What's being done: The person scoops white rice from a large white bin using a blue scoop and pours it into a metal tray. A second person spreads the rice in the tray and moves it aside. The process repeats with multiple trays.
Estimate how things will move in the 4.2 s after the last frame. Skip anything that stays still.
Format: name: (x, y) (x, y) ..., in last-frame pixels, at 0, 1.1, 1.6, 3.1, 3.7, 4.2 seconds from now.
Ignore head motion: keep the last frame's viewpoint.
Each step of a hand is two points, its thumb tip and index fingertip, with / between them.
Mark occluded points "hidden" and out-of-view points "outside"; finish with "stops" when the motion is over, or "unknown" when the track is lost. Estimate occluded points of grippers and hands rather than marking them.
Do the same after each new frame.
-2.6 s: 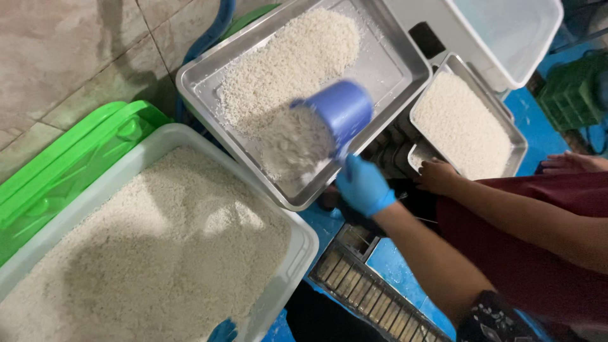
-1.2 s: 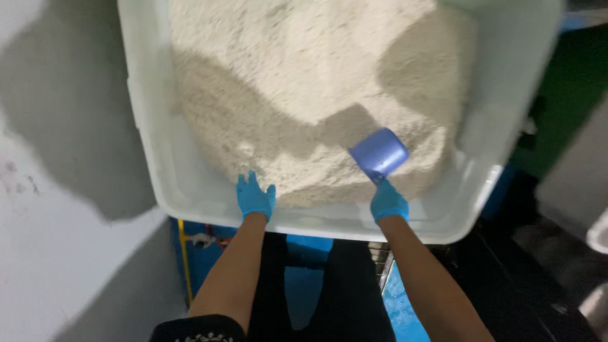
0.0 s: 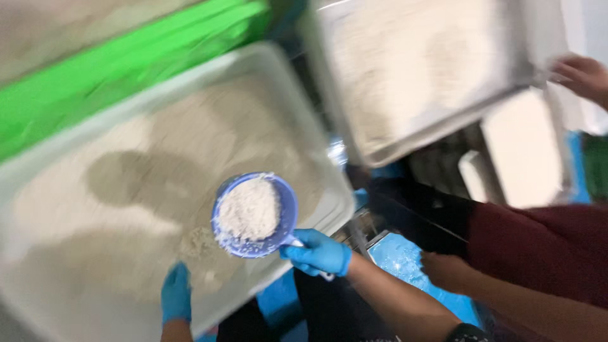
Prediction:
blue plastic scoop: (256, 216) (265, 174) (250, 110) (262, 234) (426, 21) outside
left hand: (184, 256)/(182, 252) (228, 255)/(234, 252) (142, 233)/(109, 238) (195, 240)/(185, 240) (267, 225)/(267, 223) (264, 220)/(268, 219)
right hand: (286, 251)/(279, 251) (278, 199)/(283, 192) (245, 143)/(255, 128) (319, 242)/(304, 272) (406, 83)/(413, 76) (454, 47)/(473, 29)

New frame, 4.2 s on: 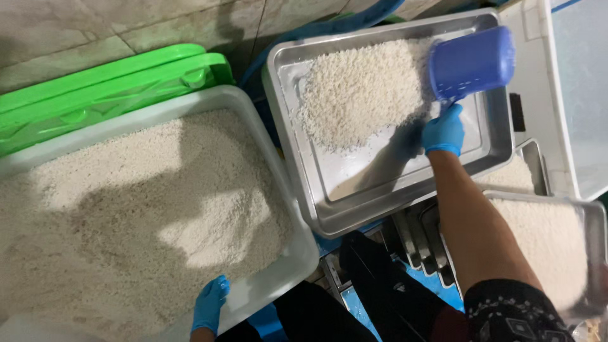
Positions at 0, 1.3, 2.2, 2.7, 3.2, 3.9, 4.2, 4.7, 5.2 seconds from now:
blue plastic scoop: (469, 65) (184, 243) (232, 296) (434, 140) (491, 107) (208, 172) (150, 225) (172, 265) (406, 166)
left hand: (221, 270)/(229, 267) (120, 261)/(141, 253) (138, 291)/(148, 286) (206, 270)/(209, 267) (188, 266)/(187, 261) (143, 271)/(152, 268) (133, 293)/(145, 287) (145, 296)/(154, 293) (222, 265)/(228, 263)
right hand: (439, 111)/(460, 95) (172, 270)/(192, 272) (291, 329)/(269, 333) (400, 194)/(411, 186) (453, 153)/(464, 141) (212, 201)/(217, 189) (124, 254)/(138, 230) (196, 295)/(200, 293) (409, 238)/(384, 221)

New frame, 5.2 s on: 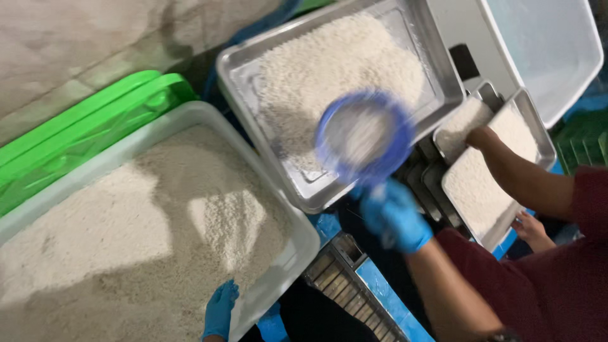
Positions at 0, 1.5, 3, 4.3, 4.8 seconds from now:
blue plastic scoop: (363, 138) (171, 181) (255, 258) (382, 35) (191, 188)
left hand: (229, 278)/(235, 275) (82, 308)/(61, 320) (156, 298)/(156, 293) (200, 287)/(198, 279) (136, 303)/(111, 311)
right hand: (381, 201)/(358, 192) (176, 205)/(185, 198) (313, 276)/(301, 285) (373, 94)/(392, 77) (207, 208)/(210, 202)

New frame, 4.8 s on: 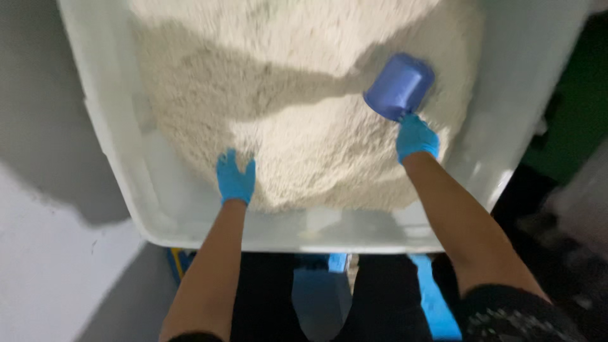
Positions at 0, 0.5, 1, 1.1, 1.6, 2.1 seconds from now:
blue plastic scoop: (399, 87) (343, 166) (315, 203) (320, 211) (556, 284) outside
left hand: (259, 151)/(230, 136) (264, 146)/(258, 149) (279, 187)/(280, 172) (256, 188)/(264, 179) (318, 178)/(296, 160) (330, 183)/(325, 179)
right hand: (395, 124)/(399, 119) (317, 184)/(330, 186) (336, 219)/(331, 239) (346, 233)/(345, 255) outside outside

